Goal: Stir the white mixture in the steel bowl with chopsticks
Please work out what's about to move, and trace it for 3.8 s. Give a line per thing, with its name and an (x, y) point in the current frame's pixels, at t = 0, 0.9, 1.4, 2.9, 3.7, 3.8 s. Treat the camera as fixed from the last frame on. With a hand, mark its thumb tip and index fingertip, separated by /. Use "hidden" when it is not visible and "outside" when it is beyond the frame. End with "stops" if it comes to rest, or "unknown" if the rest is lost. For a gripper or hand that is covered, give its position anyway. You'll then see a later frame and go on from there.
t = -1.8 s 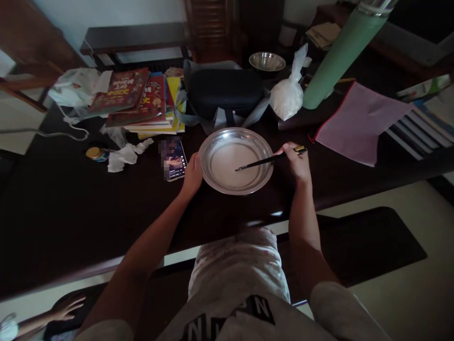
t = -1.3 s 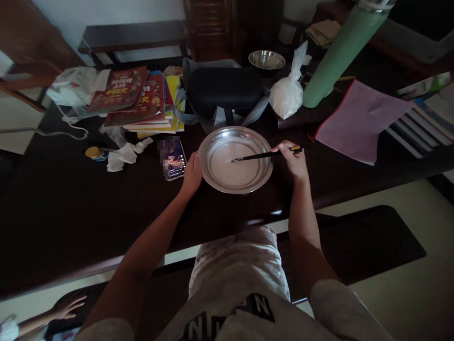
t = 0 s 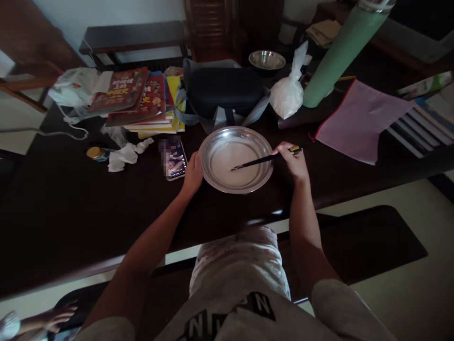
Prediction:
right hand: (279, 145)/(276, 156) (285, 140)/(280, 153) (279, 146)/(276, 157) (283, 141)/(280, 151) (286, 139)/(278, 150) (280, 142)/(275, 152)

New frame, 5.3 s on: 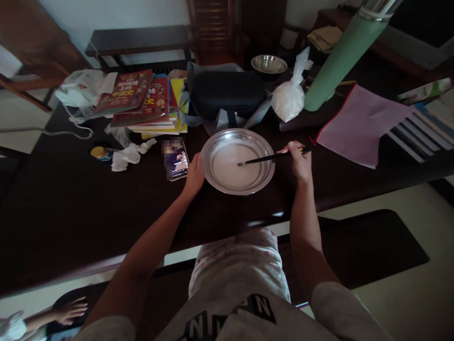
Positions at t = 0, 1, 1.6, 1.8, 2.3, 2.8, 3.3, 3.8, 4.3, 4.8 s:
pair of black chopsticks: (275, 156) (271, 156) (266, 159) (273, 160) (265, 159) (275, 156) (266, 161) (271, 155) (272, 160) (267, 157)
right hand: (287, 142)/(281, 154) (284, 144)/(280, 154) (279, 148)/(275, 156) (285, 143)/(280, 156) (279, 149)/(275, 156) (286, 142)/(281, 154) (279, 148)/(276, 157) (284, 143)/(280, 153) (284, 143)/(280, 156) (279, 147)/(276, 156)

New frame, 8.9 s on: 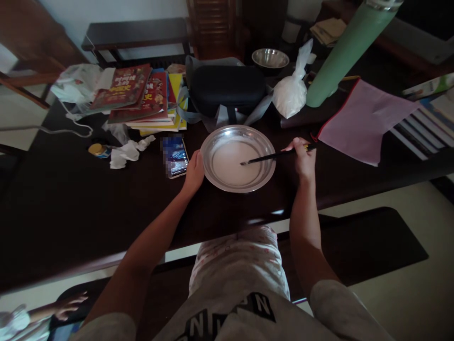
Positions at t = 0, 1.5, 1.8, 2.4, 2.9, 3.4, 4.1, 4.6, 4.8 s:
pair of black chopsticks: (278, 154) (272, 160) (274, 159) (273, 152) (266, 161) (271, 155) (272, 154) (271, 161) (269, 155)
right hand: (292, 137)/(286, 151) (284, 142)/(281, 155) (285, 141)/(282, 153) (286, 139)/(281, 151) (279, 146)/(276, 155) (285, 142)/(281, 153) stops

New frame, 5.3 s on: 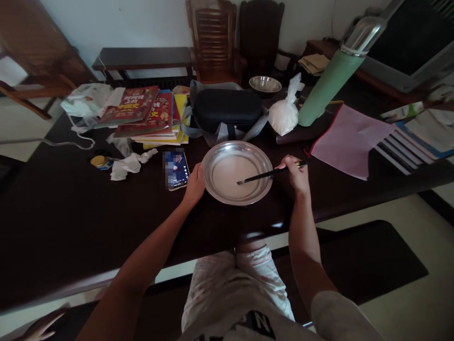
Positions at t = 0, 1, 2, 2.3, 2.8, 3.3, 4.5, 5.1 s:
pair of black chopsticks: (272, 172) (275, 169) (268, 169) (265, 170) (272, 172) (264, 173) (271, 168) (263, 170)
right hand: (284, 157)/(279, 169) (287, 156)/(280, 167) (281, 158)/(276, 167) (278, 160)/(274, 168) (285, 156)/(280, 168) (277, 162)/(273, 170) (283, 157)/(277, 167) (276, 162)/(271, 169)

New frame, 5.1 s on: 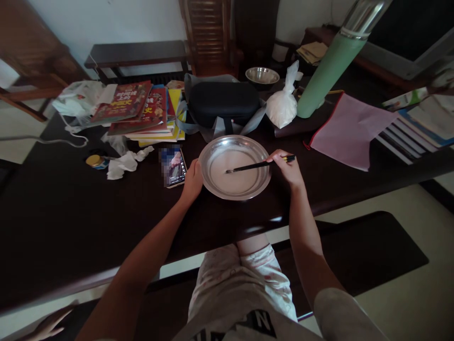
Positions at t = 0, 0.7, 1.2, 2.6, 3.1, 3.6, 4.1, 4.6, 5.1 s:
pair of black chopsticks: (261, 164) (263, 169) (268, 161) (265, 162) (271, 167) (262, 165) (271, 165) (261, 166) (271, 163)
right hand: (273, 155)/(269, 163) (275, 154)/(272, 164) (280, 150)/(275, 160) (278, 151)/(274, 160) (282, 149)/(278, 162) (275, 154)/(271, 163) (281, 149)/(277, 161) (274, 155)/(270, 163) (282, 148)/(278, 160)

